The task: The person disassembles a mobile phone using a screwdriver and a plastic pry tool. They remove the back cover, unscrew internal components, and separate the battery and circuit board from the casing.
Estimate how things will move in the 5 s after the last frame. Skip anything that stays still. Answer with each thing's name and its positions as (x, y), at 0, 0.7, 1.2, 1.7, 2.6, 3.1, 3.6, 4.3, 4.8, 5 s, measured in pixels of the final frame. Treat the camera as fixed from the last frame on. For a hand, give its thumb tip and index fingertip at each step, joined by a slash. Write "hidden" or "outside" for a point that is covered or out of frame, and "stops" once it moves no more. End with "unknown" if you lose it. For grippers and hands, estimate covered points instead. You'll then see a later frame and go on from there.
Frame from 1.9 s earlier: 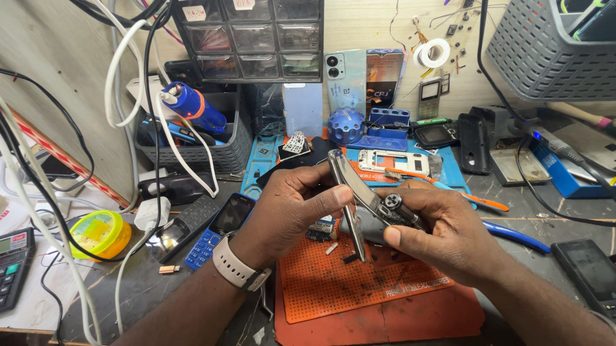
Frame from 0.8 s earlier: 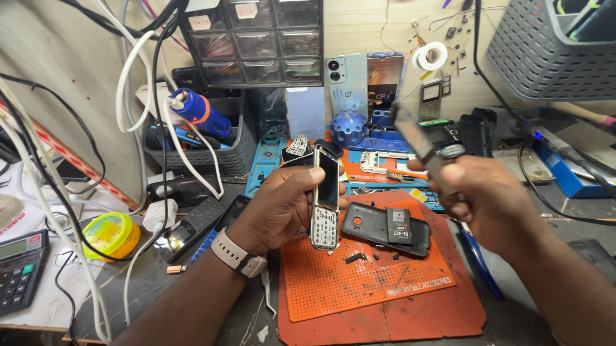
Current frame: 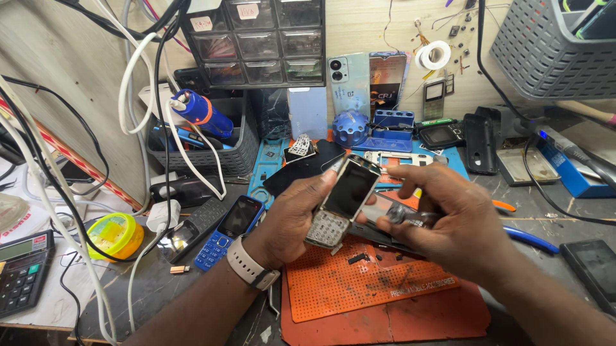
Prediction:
phone circuit board with screen and keypad: (344, 202) (352, 215) (367, 218) (343, 183) (340, 182) (344, 183) (343, 184) (359, 187) (341, 196) (342, 200)
phone front cover with keypad: (393, 213) (388, 222) (388, 222) (388, 222) (380, 218) (384, 218) (389, 219) stops
silver precision screwdriver: (410, 215) (419, 202) (448, 189) (429, 191) (410, 203) (408, 203) (419, 180) (415, 177) (424, 195) (437, 180)
dark phone middle frame: (344, 201) (350, 215) (365, 220) (343, 186) (341, 185) (344, 186) (343, 187) (359, 185) (341, 196) (342, 200)
left hand: (327, 167)/(369, 186) (335, 174)/(369, 190) (362, 216)/(373, 210) (340, 186)/(348, 175) (334, 180)/(345, 179) (337, 198)/(351, 178) (335, 200)/(351, 176) (342, 225)/(368, 177) (342, 199)/(350, 171) (340, 200)/(348, 173)
right hand: (385, 226)/(389, 175) (391, 213)/(395, 203) (408, 196)/(409, 180) (400, 197)/(396, 191) (388, 210)/(387, 206) (386, 209)/(388, 209) (406, 189)/(391, 206) (407, 184)/(389, 200) (426, 172)/(409, 199) (430, 170)/(421, 187)

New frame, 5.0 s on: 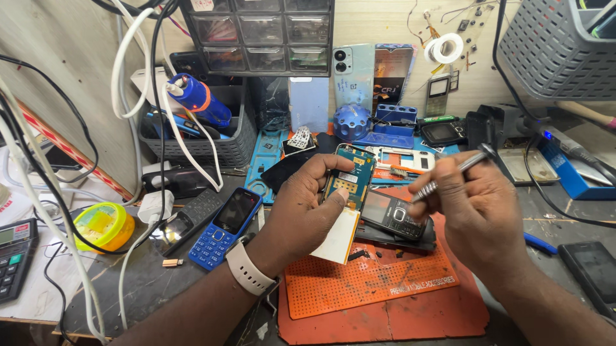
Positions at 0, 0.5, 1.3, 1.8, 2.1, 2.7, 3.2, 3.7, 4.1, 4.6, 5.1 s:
phone circuit board with screen and keypad: (346, 195) (351, 198) (354, 198) (344, 193) (347, 195) (358, 227) (344, 205) (342, 210) (344, 208) (343, 207) (344, 200)
silver precision screwdriver: (446, 178) (435, 192) hidden hidden hidden hidden (554, 153) (422, 181) (418, 191) (417, 189) (428, 178)
dark phone middle frame: (346, 195) (351, 198) (354, 198) (344, 193) (347, 195) (358, 227) (344, 205) (342, 210) (344, 208) (343, 207) (344, 200)
left hand: (344, 195)/(353, 168) (349, 199)/(357, 174) (349, 200)/(360, 173) (343, 194)/(350, 168) (345, 199)/(351, 171) (350, 226)/(355, 197) (342, 206)/(340, 153) (339, 209)/(335, 162) (343, 208)/(339, 162) (341, 203)/(342, 159) (338, 183)/(347, 151)
right hand: (439, 168)/(428, 184) (404, 198)/(404, 181) (490, 190)/(490, 162) (525, 179)/(504, 164) (525, 156)/(495, 156) outside/(544, 126) (563, 103)/(475, 135) (388, 193)/(387, 184) (383, 201)/(380, 192) (384, 198)/(382, 190) (392, 186)/(391, 180)

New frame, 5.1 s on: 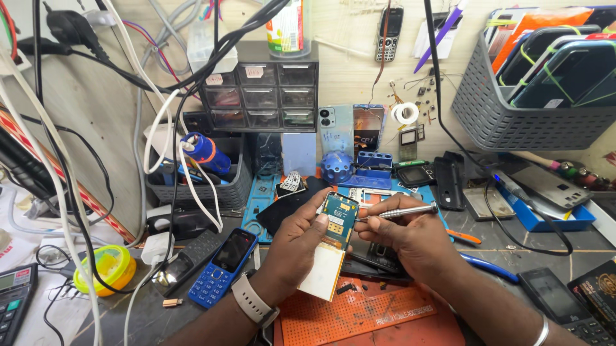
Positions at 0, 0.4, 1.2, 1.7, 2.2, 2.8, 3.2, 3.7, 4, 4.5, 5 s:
phone circuit board with screen and keypad: (333, 233) (335, 237) (335, 247) (340, 254) (345, 254) (344, 255) (347, 257) (350, 258) (348, 262) (319, 247) (324, 255)
silver precision screwdriver: (401, 212) (404, 211) (404, 207) (398, 210) (401, 206) (398, 219) (391, 228) (404, 201) (400, 206) (411, 198) (364, 237)
dark phone middle frame: (333, 233) (336, 237) (335, 247) (340, 254) (345, 254) (344, 255) (347, 257) (350, 258) (347, 259) (335, 242) (336, 252)
left hand: (327, 218)/(335, 190) (331, 223)/(336, 196) (330, 234)/(333, 207) (336, 240)/(345, 214) (340, 242)/(350, 217) (339, 241)/(350, 217) (343, 242)/(354, 215) (346, 244)/(357, 217) (363, 260)/(360, 223) (340, 234)/(335, 211) (330, 234)/(340, 208)
right hand: (372, 219)/(372, 214) (377, 218)/(375, 212) (377, 218)/(371, 210) (374, 223)/(369, 217) (376, 219)/(374, 216) (368, 230)/(364, 220) (368, 232)/(364, 222) (383, 216)/(376, 213) (382, 213)/(371, 217) (400, 199)/(387, 206) (344, 264)/(334, 250)

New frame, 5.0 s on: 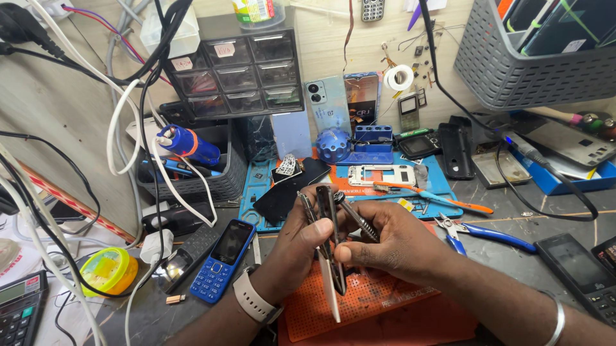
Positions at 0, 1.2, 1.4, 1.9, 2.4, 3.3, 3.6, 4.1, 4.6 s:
phone circuit board with screen and keypad: (320, 242) (315, 215) (314, 212) (310, 212) (302, 216) (312, 231) (324, 213) (325, 195) (310, 219)
silver precision screwdriver: (360, 219) (384, 192) (389, 190) (391, 198) (384, 192) (359, 228) (375, 201) (371, 199) (358, 217)
dark phone middle frame: (332, 238) (362, 192) (372, 188) (372, 190) (372, 196) (364, 236) (362, 249) stops
left hand: (323, 220)/(335, 191) (295, 199)/(314, 179) (292, 197)/(310, 179) (290, 201)/(304, 180) (283, 199)/(301, 181) (293, 198)/(321, 199) (298, 193)/(340, 205) (304, 188)/(318, 186) (303, 197)/(288, 174)
right hand: (339, 251)/(332, 236) (357, 223)/(356, 187) (365, 220)/(361, 182) (365, 227)/(357, 179) (370, 225)/(356, 180) (342, 247)/(337, 246) (365, 227)/(359, 228) (356, 219)/(352, 219) (354, 224)/(353, 215)

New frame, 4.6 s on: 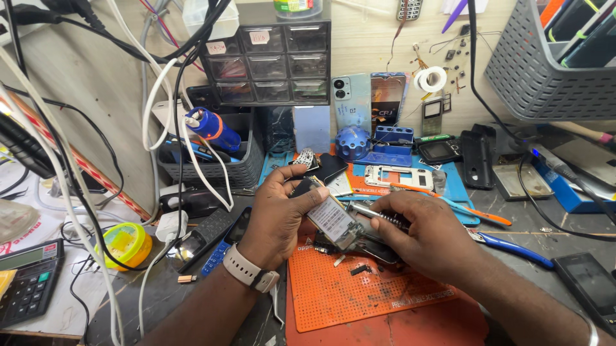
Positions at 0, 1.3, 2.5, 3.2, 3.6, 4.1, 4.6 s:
phone circuit board with screen and keypad: (327, 213) (325, 207) (351, 197) (310, 211) (318, 215) (323, 223) (319, 219)
orange and blue toothbrush: (452, 207) (381, 330) (423, 203) (378, 240) (356, 249) (333, 271) (350, 259)
left hand: (323, 190)/(309, 167) (314, 174)/(318, 174) (322, 193)/(343, 168) (279, 161)/(320, 188) (285, 165)/(327, 193) (291, 170)/(334, 200) (285, 171)/(327, 198)
right hand: (373, 222)/(372, 213) outside/(345, 314) (387, 209)/(383, 201) (360, 238)/(381, 254) (352, 254)/(371, 258) (345, 272)/(368, 269) (360, 263)/(375, 259)

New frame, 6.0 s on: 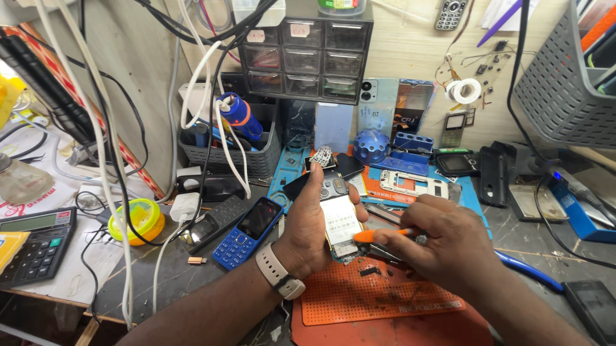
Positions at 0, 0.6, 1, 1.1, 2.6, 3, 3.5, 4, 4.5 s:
phone circuit board with screen and keypad: (339, 218) (339, 225) (354, 246) (352, 244) (369, 201) (377, 200) (377, 200) (376, 200) (383, 227)
orange and blue toothbrush: (399, 234) (383, 247) (408, 217) (425, 197) (416, 227) (429, 219) (428, 219) (428, 220) (449, 206)
left hand: (309, 166)/(351, 195) (312, 166)/(357, 203) (334, 177)/(382, 222) (337, 171)/(383, 229) (353, 192)/(361, 189) (372, 226)/(373, 174) (375, 225)/(373, 166) (381, 230)/(371, 171) (374, 221)/(386, 191)
right hand: (380, 242)/(408, 236) (369, 255)/(402, 247) (397, 214)/(424, 216) (409, 197)/(433, 205) (391, 230)/(387, 209) (396, 219)/(392, 210) (394, 221)/(388, 216) (393, 223)/(390, 223) (414, 207)/(405, 197)

